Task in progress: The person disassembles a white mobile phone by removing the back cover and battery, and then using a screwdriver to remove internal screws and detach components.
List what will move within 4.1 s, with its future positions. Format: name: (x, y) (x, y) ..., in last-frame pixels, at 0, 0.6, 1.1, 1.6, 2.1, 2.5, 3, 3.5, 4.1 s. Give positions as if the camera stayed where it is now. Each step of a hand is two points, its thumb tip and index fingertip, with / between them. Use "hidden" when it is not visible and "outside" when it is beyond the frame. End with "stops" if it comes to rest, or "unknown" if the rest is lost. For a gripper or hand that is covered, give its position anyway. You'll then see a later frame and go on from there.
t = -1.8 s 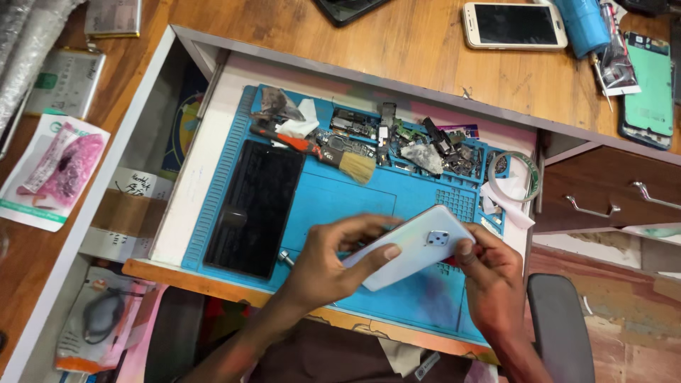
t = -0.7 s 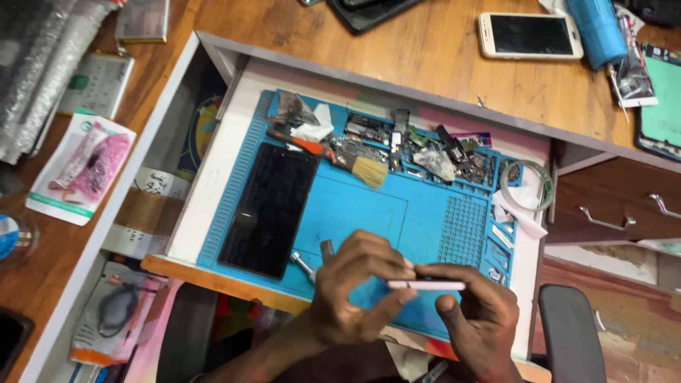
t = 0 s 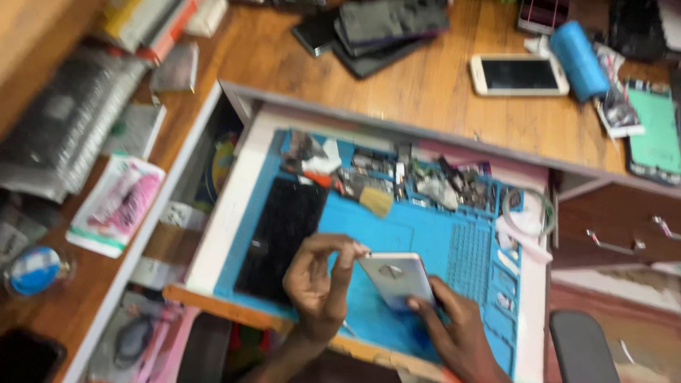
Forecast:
light blue smartphone: (398, 281) (396, 281) (404, 297) (398, 286) (395, 279) (396, 276) (395, 291) (395, 283) (403, 272)
left hand: (347, 257)/(347, 252) (391, 277)/(390, 265) (425, 311)/(408, 294) (409, 297)/(391, 286) (406, 290)/(384, 281) (404, 282)/(384, 274) (418, 300)/(398, 290) (401, 297)/(383, 282) (404, 261)/(427, 275)
right hand: (413, 305)/(414, 291) (420, 299)/(414, 274) (435, 301)/(431, 285) (435, 289)/(419, 275) (438, 281)/(419, 275) (436, 283)/(420, 273) (424, 292)/(418, 280) (446, 276)/(417, 284) (421, 291)/(409, 265)

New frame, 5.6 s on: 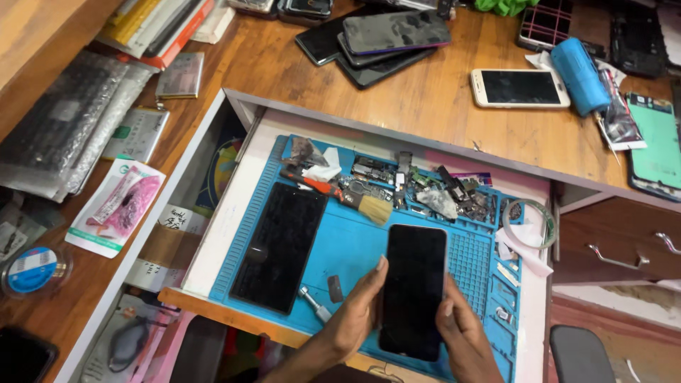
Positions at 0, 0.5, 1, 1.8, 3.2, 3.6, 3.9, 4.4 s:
light blue smartphone: (413, 292) (407, 299) (408, 295) (404, 285) (496, 296) (564, 181) (516, 56) (494, 31)
left hand: (379, 260)/(418, 261) (429, 320)/(418, 256) (427, 316)/(413, 254) (393, 275)/(399, 234) (428, 287)/(428, 269) (452, 333)/(462, 327) (460, 347)/(461, 341) (457, 337)/(468, 331)
right hand: (445, 298)/(440, 271) (443, 301)/(415, 290) (448, 296)/(420, 289) (500, 290)/(478, 289) (479, 327)/(532, 261) (533, 214)/(607, 155) (492, 72)/(538, 23) (476, 31)/(520, 19)

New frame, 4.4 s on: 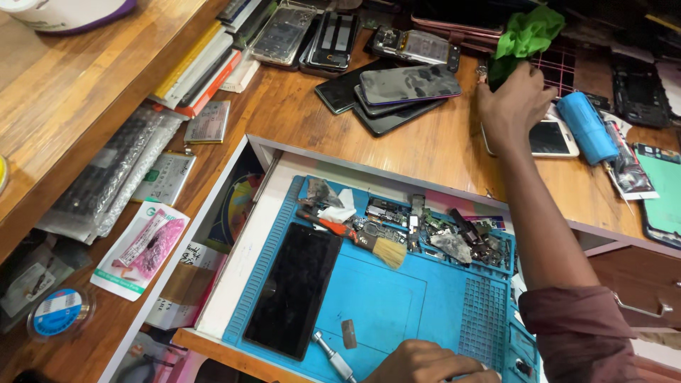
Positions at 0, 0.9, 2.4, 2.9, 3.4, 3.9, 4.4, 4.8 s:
light blue smartphone: (498, 81) (492, 78) (479, 125) stops
white and gold phone: (537, 137) (537, 137) (509, 286) (470, 311) (455, 306) (430, 313) (440, 312) (459, 302)
cream phone back cover: hidden hidden (507, 291) (470, 312) (447, 304) (412, 311) (416, 311) (408, 304)
left hand: (478, 382)/(490, 377) outside/(480, 372) (486, 379)/(464, 327) outside/(478, 335) (453, 364)/(454, 301) (426, 332)/(408, 254) (426, 312)/(409, 253) (415, 297)/(395, 245)
right hand: (481, 82)/(521, 70) (473, 85)/(510, 94) (553, 255)/(460, 224) (496, 281)/(448, 255) (465, 289)/(467, 238) (419, 328)/(431, 250) (440, 315)/(427, 268) (477, 294)/(442, 291)

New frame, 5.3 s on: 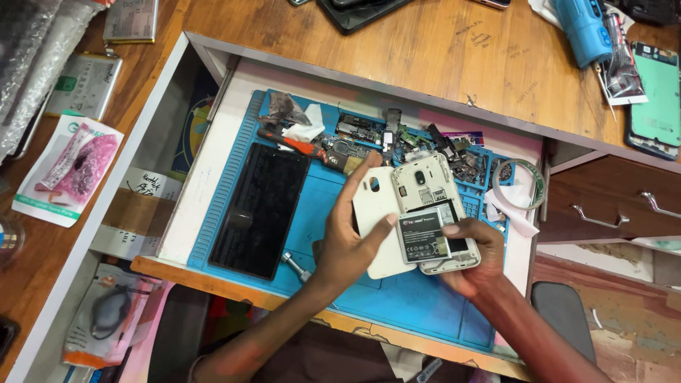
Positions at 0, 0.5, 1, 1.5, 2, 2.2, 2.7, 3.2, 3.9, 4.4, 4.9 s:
white and gold phone: (436, 214) (424, 213) (446, 200) (440, 204) (435, 206) (429, 208) (423, 205) (429, 205) (437, 202) stops
cream phone back cover: (381, 221) (372, 207) (363, 191) (356, 202) stops
black and silver phone battery: (426, 235) (407, 236) (430, 218) (407, 221) (415, 239) (416, 243) (415, 256) (368, 199) (366, 203) (366, 205) (394, 229)
left hand: (397, 215)/(372, 155) (385, 207)/(344, 134) (386, 205)/(381, 182) (410, 225)/(375, 161) (411, 239)/(410, 220) (408, 242)/(416, 233) (411, 271)/(422, 282) (349, 199)/(355, 184) (376, 202)/(368, 197) (378, 198)/(370, 192) (402, 255)/(396, 201)
right hand: (447, 226)/(422, 205) (408, 237)/(417, 181) (445, 206)/(443, 169) (456, 200)/(441, 183) (462, 185)/(436, 180) (456, 186)/(431, 183) (449, 186)/(425, 187) (465, 182)/(434, 181) (490, 180)/(446, 176) (491, 180)/(447, 177) (494, 181)/(452, 175)

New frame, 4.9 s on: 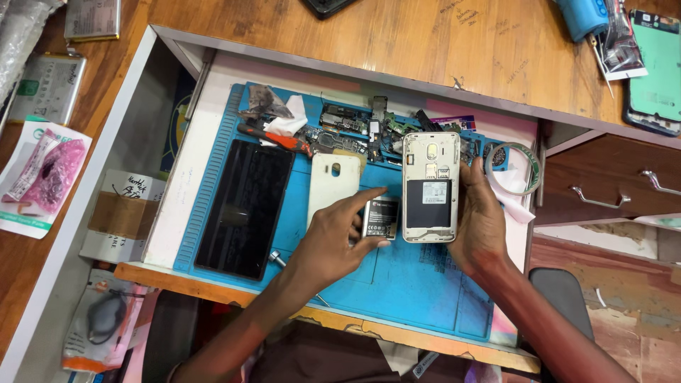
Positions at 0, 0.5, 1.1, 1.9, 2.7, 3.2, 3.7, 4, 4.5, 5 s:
white and gold phone: (431, 187) (434, 188) (394, 214) (391, 220) (389, 219) (388, 219) (381, 221) (391, 228) (427, 248) (401, 248)
cream phone back cover: (333, 194) (319, 192) (311, 186) (311, 186) (311, 186) (311, 186) (311, 186) (311, 186) (311, 186) (319, 192)
black and silver phone battery: (380, 219) (377, 221) (361, 227) stops
left hand: (389, 247)/(382, 190) (387, 253)/(375, 196) (367, 210)/(367, 192) (359, 205)/(364, 193) (369, 202)/(354, 175) (366, 200)/(365, 163) (363, 200)/(361, 164) (368, 207)/(371, 172) (387, 245)/(378, 196) (344, 201)/(329, 155)
right hand: (484, 164)/(441, 159) (478, 164)/(445, 161) (415, 200)/(401, 184) (420, 197)/(396, 188) (423, 194)/(399, 187) (424, 193)/(397, 188) (418, 195)/(391, 190) (407, 208)/(398, 198) (439, 238)/(457, 251) (345, 279)/(359, 265)

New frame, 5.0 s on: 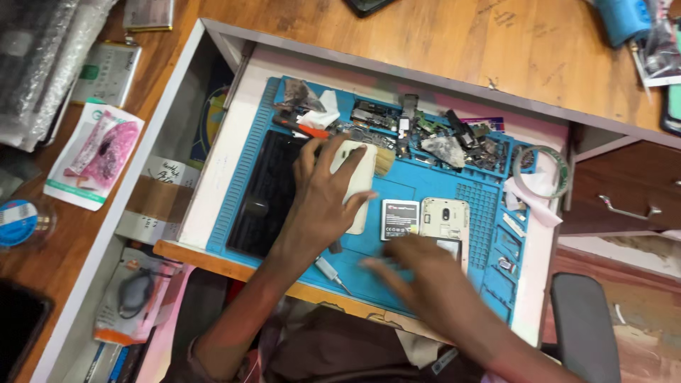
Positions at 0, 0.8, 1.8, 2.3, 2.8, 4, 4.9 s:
silver precision screwdriver: (327, 268) (483, 219) (434, 227) (425, 223) (440, 231) (456, 218) (438, 235)
left hand: (374, 198)/(362, 153) (417, 258)/(417, 203) (419, 272)/(417, 207) (414, 269)/(420, 208) (422, 272)/(421, 207) (416, 257)/(418, 227) (415, 257)/(417, 229)
right hand: (373, 272)/(385, 260) (485, 225)/(483, 205) (434, 232)/(444, 199) (455, 245)/(428, 224) (474, 236)/(452, 210) (456, 229)/(484, 182) (453, 237)/(440, 216)

